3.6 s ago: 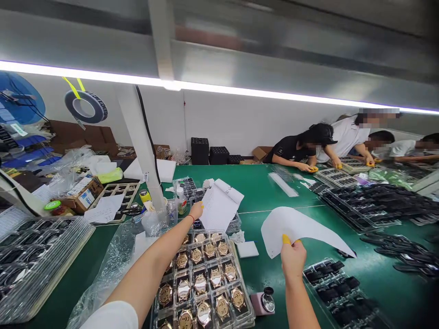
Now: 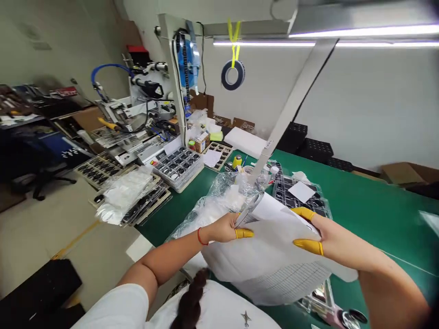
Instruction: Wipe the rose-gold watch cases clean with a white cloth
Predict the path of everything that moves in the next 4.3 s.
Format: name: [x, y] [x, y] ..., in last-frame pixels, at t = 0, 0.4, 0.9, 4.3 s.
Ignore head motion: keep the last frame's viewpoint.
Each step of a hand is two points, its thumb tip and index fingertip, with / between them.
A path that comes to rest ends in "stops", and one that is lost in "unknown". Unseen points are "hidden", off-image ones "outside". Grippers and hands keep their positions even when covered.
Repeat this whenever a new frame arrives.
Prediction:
loose white paper sheet: [261, 254] [162, 217] [141, 227] hidden
stapled pad of printed forms: [288, 277] [187, 242] [154, 251] hidden
left hand: [258, 240]/[264, 231] [162, 196]/[171, 188] [152, 204]/[158, 197] [215, 218]/[218, 212]
right hand: [297, 239]/[291, 215] [225, 218]/[217, 206] [170, 219]/[173, 216] [263, 255]/[260, 251]

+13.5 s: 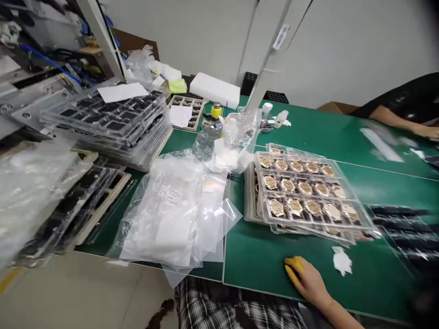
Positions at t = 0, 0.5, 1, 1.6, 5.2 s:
right hand: [287, 267]/[283, 261] [290, 267]/[284, 261] [316, 290]/[305, 282] [341, 265]/[331, 258] [364, 114]/[353, 120]

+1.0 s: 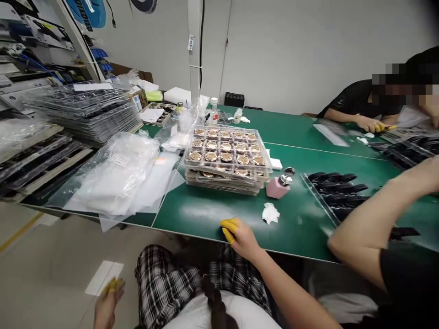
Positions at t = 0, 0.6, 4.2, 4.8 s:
small white wiping cloth: [270, 214] [268, 214] [262, 204] [261, 213]
left hand: [117, 275]/[124, 265] [158, 201]/[159, 193] [185, 217]/[191, 200] [186, 215]/[190, 201]
right hand: [230, 226]/[223, 222] [268, 217]/[262, 215] [254, 88]/[254, 96] [261, 203]/[261, 200]

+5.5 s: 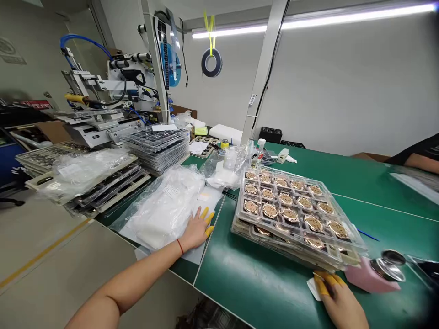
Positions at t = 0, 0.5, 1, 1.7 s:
empty clear plastic bag with label: [226, 167] [226, 167] [225, 131] [274, 199]
small white wiping cloth: [315, 288] [319, 293] [319, 293] outside
left hand: [213, 225]/[214, 213] [222, 192]/[219, 179] [212, 128]/[215, 132] [256, 139]/[253, 142]
right hand: [318, 281]/[315, 285] [323, 291]/[322, 294] [321, 282]/[317, 286] [316, 198]/[296, 179]

